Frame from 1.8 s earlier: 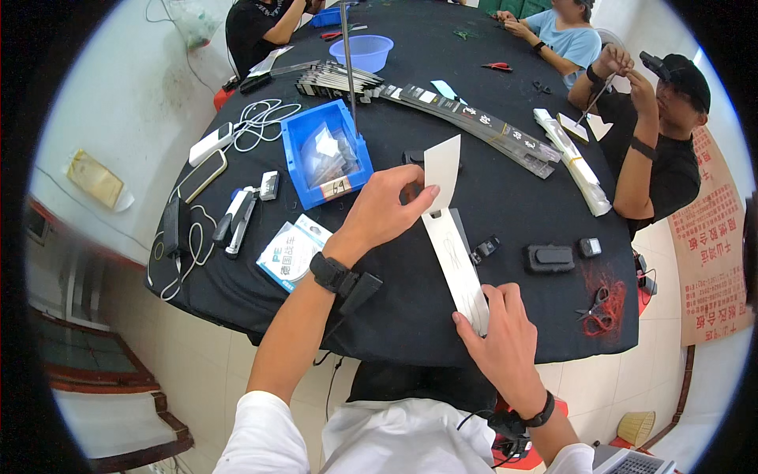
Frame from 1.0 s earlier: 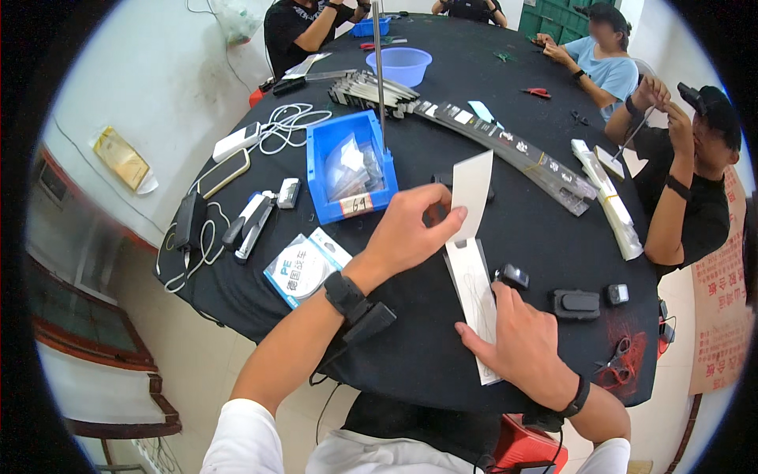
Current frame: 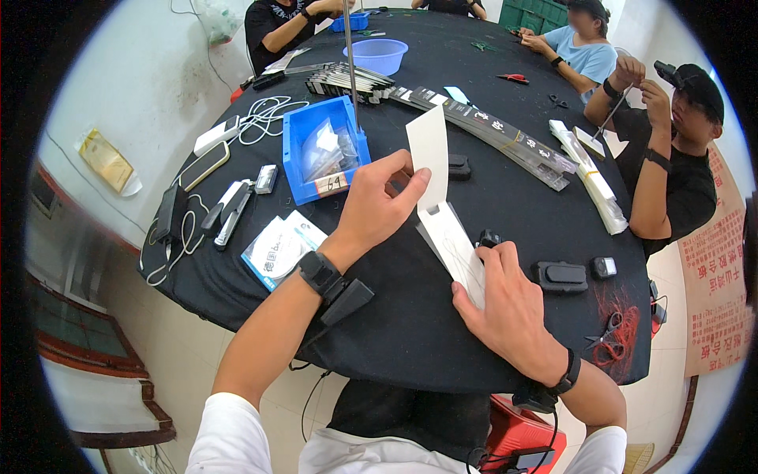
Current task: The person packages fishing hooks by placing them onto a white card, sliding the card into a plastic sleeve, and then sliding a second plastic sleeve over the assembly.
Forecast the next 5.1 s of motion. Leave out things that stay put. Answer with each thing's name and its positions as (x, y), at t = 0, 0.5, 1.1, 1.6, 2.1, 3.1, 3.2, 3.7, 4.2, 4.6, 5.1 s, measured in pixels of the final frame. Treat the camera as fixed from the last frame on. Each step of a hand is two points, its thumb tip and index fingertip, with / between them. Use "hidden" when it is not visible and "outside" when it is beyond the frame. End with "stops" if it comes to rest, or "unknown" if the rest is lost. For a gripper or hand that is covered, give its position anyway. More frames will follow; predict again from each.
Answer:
long white folding card: (445, 231) (444, 229) (457, 243) (463, 252) (462, 248) (436, 232) stops
clear plastic sleeves: (451, 252) (466, 280) (466, 280) (472, 271) (461, 272) (439, 273) (439, 273) (440, 271) (442, 270) (431, 270) (433, 274)
small black clip: (488, 239) (492, 240) (509, 219) (514, 223) stops
left hand: (429, 174)/(423, 174) (427, 171)/(417, 177) (437, 180)/(430, 179) (452, 196)/(448, 194) (452, 194)/(443, 197) (429, 169)/(420, 165) (430, 170)/(419, 166) (427, 168)/(413, 168) (418, 160)/(407, 164) stops
right hand: (461, 288)/(484, 261) (491, 248)/(511, 233) (473, 248)/(501, 231) (455, 280)/(484, 245) (462, 268)/(488, 238) (477, 342)/(461, 295) (478, 340)/(461, 296) (479, 341)/(461, 302) (483, 336)/(466, 303) (485, 331)/(472, 313) (493, 310)/(483, 291)

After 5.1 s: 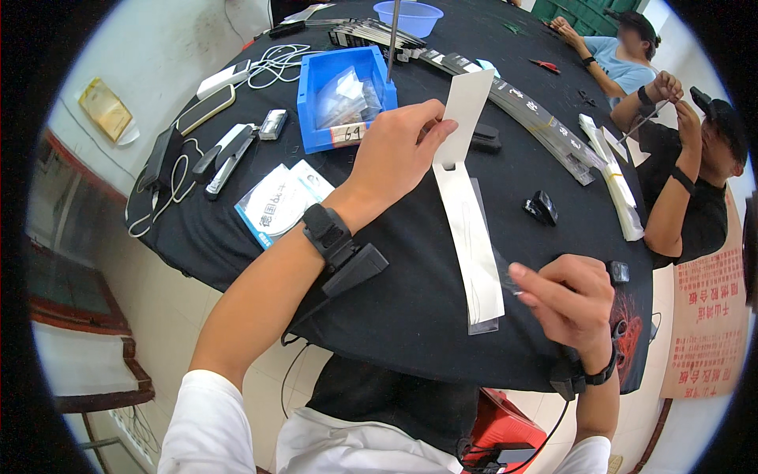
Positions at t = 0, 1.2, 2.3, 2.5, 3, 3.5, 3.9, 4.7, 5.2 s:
long white folding card: (459, 201) (459, 203) (466, 194) (465, 193) (465, 196) (458, 145) stops
clear plastic sleeves: (490, 251) (481, 249) (488, 218) (469, 221) (510, 224) (529, 204) (545, 199) (520, 172) (507, 158)
left hand: (454, 125)/(435, 126) (455, 126)/(435, 128) (445, 130)/(424, 115) (446, 139)/(427, 148) (439, 129)/(411, 107) (520, 201)/(529, 184) (523, 212)/(524, 205) (517, 194)/(513, 193) (521, 179)/(517, 175)
right hand: (515, 299)/(511, 277) (488, 336)/(480, 319) (499, 263)/(514, 232) (501, 265)/(509, 243) (530, 246)/(530, 225) (534, 233)/(522, 211) (507, 259)/(500, 228) (462, 291)/(508, 215) (450, 280)/(489, 237)

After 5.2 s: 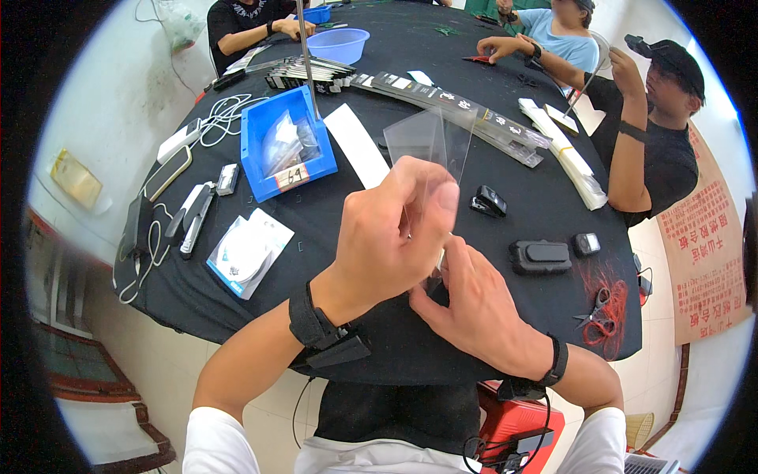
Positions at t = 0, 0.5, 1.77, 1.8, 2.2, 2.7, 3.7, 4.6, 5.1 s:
clear plastic sleeves: (432, 166) (435, 215) (455, 231) (454, 231) (372, 205) (409, 190) (453, 228) (406, 123) (387, 135)
left hand: (441, 184)/(441, 181) (451, 244)/(442, 231) (460, 281)/(441, 247) (460, 282)/(440, 247) (413, 203)/(414, 217) (352, 128)/(394, 155) (379, 130)/(383, 168) (422, 156)/(403, 137) (420, 155)/(410, 132)
right hand: (408, 292)/(437, 243) (407, 301)/(430, 265) (411, 310)/(421, 265) (410, 311)/(421, 265) (419, 292)/(421, 268) (467, 267)/(466, 259) (509, 261)/(512, 258) (452, 185)/(456, 181) (434, 207)/(438, 200)

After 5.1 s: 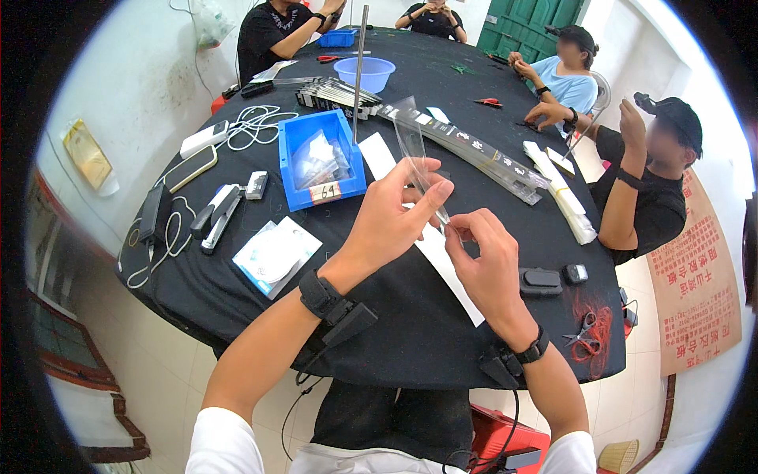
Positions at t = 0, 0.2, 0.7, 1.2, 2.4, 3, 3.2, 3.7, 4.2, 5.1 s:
clear plastic sleeves: (418, 166) (425, 165) (428, 167) (485, 228) (483, 235) (481, 237) (481, 238) (478, 238) (483, 237) (488, 253)
left hand: (446, 186)/(436, 166) (449, 190)/(441, 164) (452, 205)/(450, 174) (464, 280)/(477, 244) (462, 284)/(467, 249) (461, 290)/(466, 249) (463, 292)/(467, 251) (463, 291)/(468, 251) (461, 289)/(468, 253) (405, 156)/(418, 171)
right hand: (451, 233)/(455, 227) (448, 235)/(455, 228) (451, 249)/(462, 217) (447, 247)/(493, 163) (469, 261)/(491, 178) (469, 260)/(478, 202) (468, 261)/(477, 202) (462, 259)/(474, 201) (506, 219)/(484, 199) (480, 215)/(476, 222)

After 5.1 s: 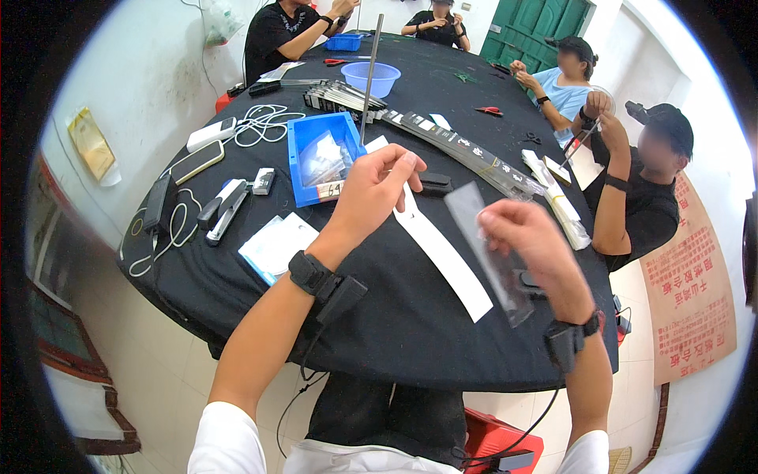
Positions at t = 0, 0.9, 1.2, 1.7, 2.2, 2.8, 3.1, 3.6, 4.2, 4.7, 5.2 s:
clear plastic sleeves: (489, 254) (455, 258) (455, 259) (447, 248) (454, 261) stops
right hand: (482, 216)/(478, 223) (444, 229)/(445, 228) (443, 227)/(445, 227) (422, 238)/(442, 226) (475, 235)/(490, 231) (476, 306)/(500, 286) stops

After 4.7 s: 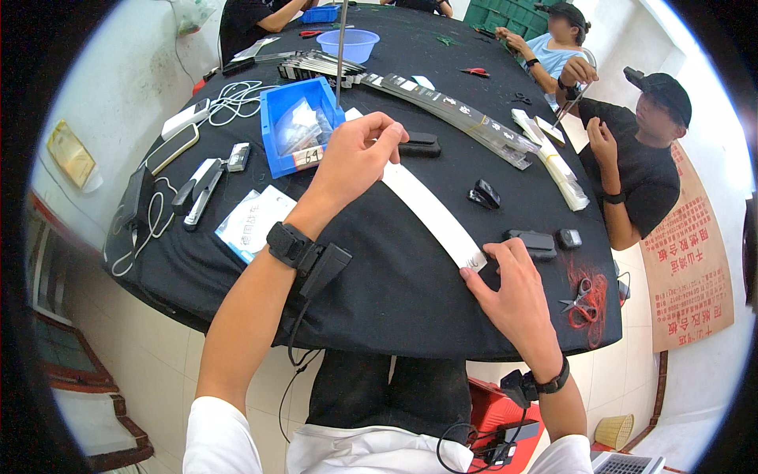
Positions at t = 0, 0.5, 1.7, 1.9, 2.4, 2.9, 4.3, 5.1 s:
long white folding card: (411, 192) (414, 195) (420, 191) (420, 191) (407, 190) (411, 193) (430, 221) (426, 228)
clear plastic sleeves: (438, 219) (440, 222) (445, 227) (445, 227) (437, 226) (440, 238) (435, 277) (435, 281)
left hand: (400, 127)/(404, 141) (400, 129)/(404, 142) (419, 169)/(417, 182) (382, 167)/(372, 175) (367, 164)/(357, 168) (372, 163)/(364, 166) (408, 182)/(401, 181) (406, 178)/(398, 182)
right hand: (469, 272)/(490, 253) (471, 272)/(492, 251) (488, 192)/(496, 209) (495, 186)/(505, 203) (491, 192)/(503, 207) (488, 192)/(500, 208) (485, 206)/(489, 188) (487, 201)/(492, 181)

